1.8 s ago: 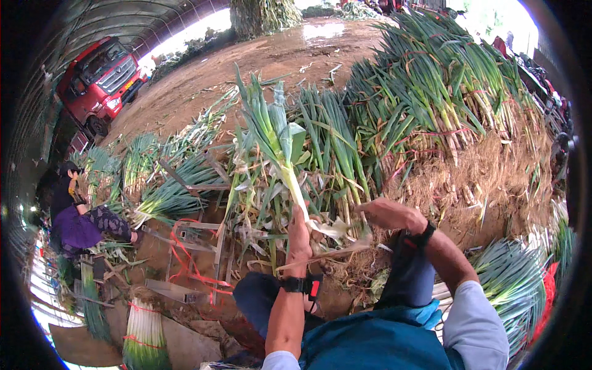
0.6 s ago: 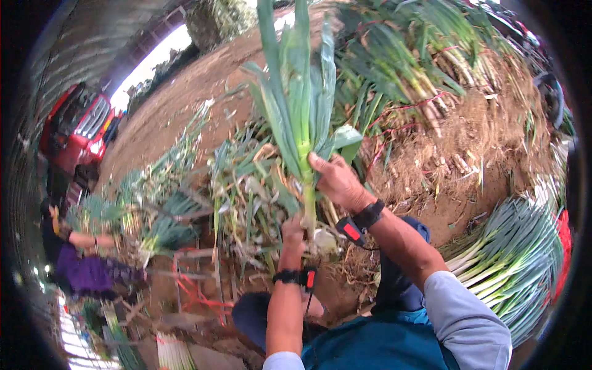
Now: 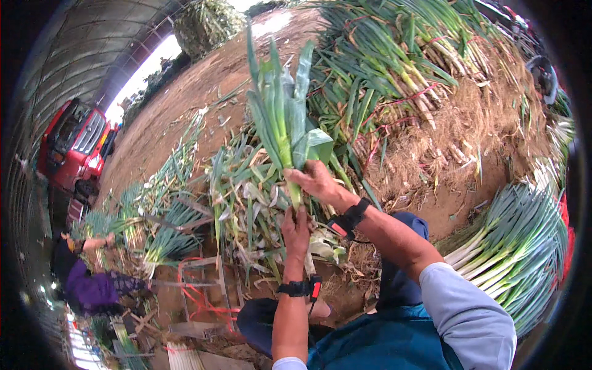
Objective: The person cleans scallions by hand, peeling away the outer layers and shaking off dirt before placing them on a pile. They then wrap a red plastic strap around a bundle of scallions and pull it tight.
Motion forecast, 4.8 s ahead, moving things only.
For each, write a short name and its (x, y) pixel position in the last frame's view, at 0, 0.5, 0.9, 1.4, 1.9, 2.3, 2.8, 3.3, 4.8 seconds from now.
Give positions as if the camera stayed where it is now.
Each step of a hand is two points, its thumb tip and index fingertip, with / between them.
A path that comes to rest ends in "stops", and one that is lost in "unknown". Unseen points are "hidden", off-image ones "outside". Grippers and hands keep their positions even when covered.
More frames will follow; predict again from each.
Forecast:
scallion with splayed green leaves: (290, 168) (268, 166) (306, 171) (301, 167) (316, 162) (311, 163) (304, 183) (304, 186) (369, 126)
left hand: (302, 208)/(301, 206) (283, 205)/(292, 195) (319, 208)/(306, 195) (320, 212)/(303, 199) (310, 205)/(311, 210) (294, 229)/(289, 226) (264, 190)/(262, 186) (278, 223)/(277, 222) (348, 202)/(341, 189)
right hand: (289, 173)/(291, 174) (303, 198)/(309, 205) (307, 185)/(316, 173) (309, 225)/(311, 217) (303, 182)/(306, 175) (310, 180)/(309, 168) (322, 194)/(319, 181) (328, 186)/(328, 180) (352, 142)/(350, 145)

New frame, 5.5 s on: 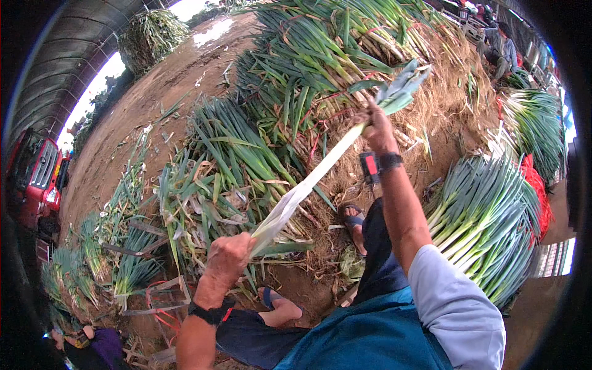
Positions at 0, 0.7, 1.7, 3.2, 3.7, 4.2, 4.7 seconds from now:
scallion with splayed green leaves: (370, 118) (397, 114) (511, 165) hidden hidden hidden hidden
scallion with long straight leaves: hidden hidden hidden hidden (276, 164) (278, 113) (205, 180)
left hand: (254, 243)/(245, 248) (335, 190)/(331, 174) (295, 222)/(289, 208) (324, 268)/(317, 259) (323, 265)/(316, 255) (312, 242)/(303, 223) (225, 196)/(233, 198)
right hand: (369, 96)/(368, 105) (383, 107)/(372, 107) (496, 162)/(499, 158) (321, 195)/(325, 193) (300, 202)/(302, 195) (340, 189)/(329, 179) (298, 240)/(289, 233)

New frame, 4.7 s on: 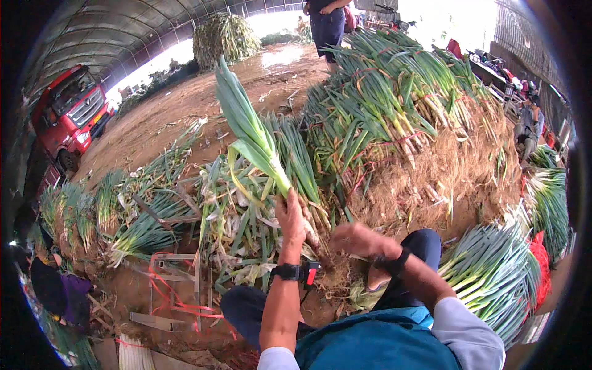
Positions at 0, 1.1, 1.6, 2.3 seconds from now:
scallion with long straight leaves: (278, 173) (358, 132) (319, 135) (331, 156)
left hand: (290, 191)/(294, 195) (300, 237)/(288, 243) (313, 189)/(321, 197) (317, 212)/(308, 203)
right hand: (336, 245)/(330, 238) (363, 128)/(358, 125) (324, 133)/(330, 134) (337, 135)/(327, 132)

